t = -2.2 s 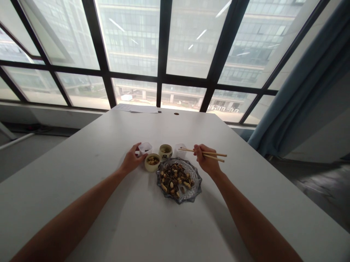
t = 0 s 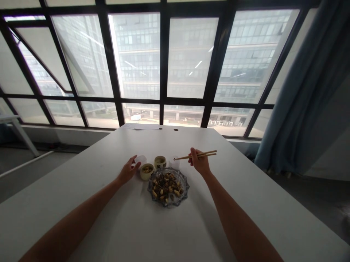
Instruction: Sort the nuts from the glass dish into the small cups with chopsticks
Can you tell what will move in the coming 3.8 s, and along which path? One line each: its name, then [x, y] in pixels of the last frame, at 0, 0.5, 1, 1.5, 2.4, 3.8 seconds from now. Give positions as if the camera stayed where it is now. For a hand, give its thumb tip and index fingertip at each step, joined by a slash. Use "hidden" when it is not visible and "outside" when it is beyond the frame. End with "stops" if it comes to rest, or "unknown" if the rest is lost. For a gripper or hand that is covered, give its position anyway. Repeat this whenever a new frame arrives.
pair of wooden chopsticks: [196, 156] [196, 159] [200, 163] [200, 162] [200, 162] [192, 164]
right hand: [191, 148]/[189, 157] [192, 149]/[189, 157] [200, 155]/[196, 161] [200, 155]/[195, 161] [198, 154]/[193, 161] [185, 155]/[186, 166]

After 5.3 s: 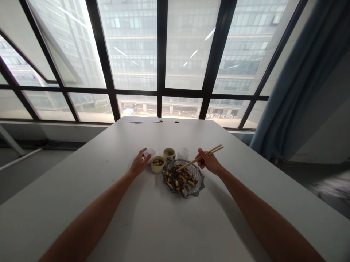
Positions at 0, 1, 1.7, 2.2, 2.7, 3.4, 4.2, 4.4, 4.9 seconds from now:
pair of wooden chopsticks: [200, 159] [203, 156] [207, 153] [204, 154] [201, 157] [199, 158] [199, 158] [201, 154] [212, 151]
right hand: [199, 148]/[196, 158] [203, 146]/[199, 155] [207, 146]/[201, 152] [200, 146]/[198, 156] [195, 150]/[195, 159] [198, 149]/[196, 159] [196, 149]/[195, 158] [201, 145]/[199, 154] [214, 142]/[208, 149]

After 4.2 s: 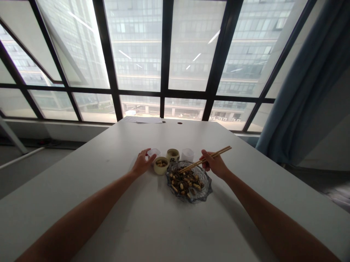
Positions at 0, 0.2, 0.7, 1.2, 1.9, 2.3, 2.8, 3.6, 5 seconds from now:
pair of wooden chopsticks: [205, 159] [208, 156] [219, 152] [218, 154] [206, 160] [207, 159] [210, 156] [178, 140] [207, 166]
right hand: [202, 150]/[200, 160] [208, 145]/[205, 155] [222, 142]/[215, 151] [216, 145]/[210, 151] [200, 152]/[199, 162] [205, 148]/[203, 158] [210, 144]/[207, 155] [172, 133]/[171, 142] [205, 157]/[199, 166]

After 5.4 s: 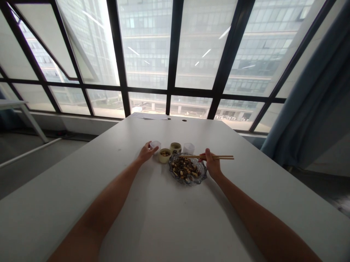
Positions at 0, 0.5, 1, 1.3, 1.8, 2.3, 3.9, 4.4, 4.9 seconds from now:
pair of wooden chopsticks: [207, 156] [207, 158] [207, 158] [210, 155] [179, 137] [197, 134] [203, 139] [202, 141] [202, 142]
right hand: [207, 149]/[200, 156] [210, 150]/[202, 156] [209, 150]/[202, 157] [211, 147]/[203, 153] [173, 131]/[171, 139] [192, 126]/[187, 136] [199, 130]/[194, 139] unknown

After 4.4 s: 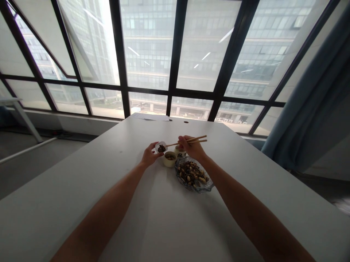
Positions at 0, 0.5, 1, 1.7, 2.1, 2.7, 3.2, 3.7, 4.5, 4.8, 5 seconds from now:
pair of wooden chopsticks: [212, 144] [212, 146] [205, 150] [208, 146] [204, 142] [187, 150] [204, 148] [205, 153] [205, 150] [209, 146] [209, 147]
left hand: [164, 153]/[159, 142] [164, 153]/[159, 143] [164, 153]/[158, 143] [164, 153]/[159, 143] [164, 154]/[159, 143] [163, 154]/[159, 143] [164, 152]/[158, 143] [163, 151]/[156, 143] [161, 147]/[155, 142] [172, 162]/[169, 152] [173, 163]/[171, 152]

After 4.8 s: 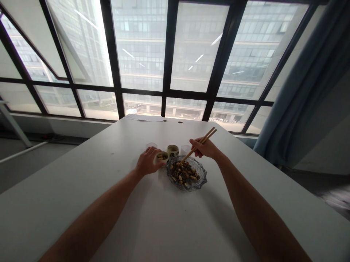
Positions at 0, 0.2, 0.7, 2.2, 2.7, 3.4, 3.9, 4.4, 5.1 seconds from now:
pair of wooden chopsticks: [198, 145] [199, 145] [206, 139] [202, 144] [202, 145] [202, 146] [207, 138] [199, 140] [199, 146]
left hand: [164, 162]/[161, 152] [165, 163]/[163, 152] [164, 166]/[163, 148] [164, 163]/[161, 149] [157, 153]/[157, 146] [152, 152]/[145, 141] [152, 152]/[146, 141] stops
right hand: [187, 140]/[192, 150] [188, 139]/[193, 150] [202, 128]/[203, 137] [191, 139]/[197, 149] [191, 139]/[197, 150] [192, 136]/[196, 150] [205, 125]/[200, 139] [199, 129]/[192, 140] [190, 139]/[194, 150]

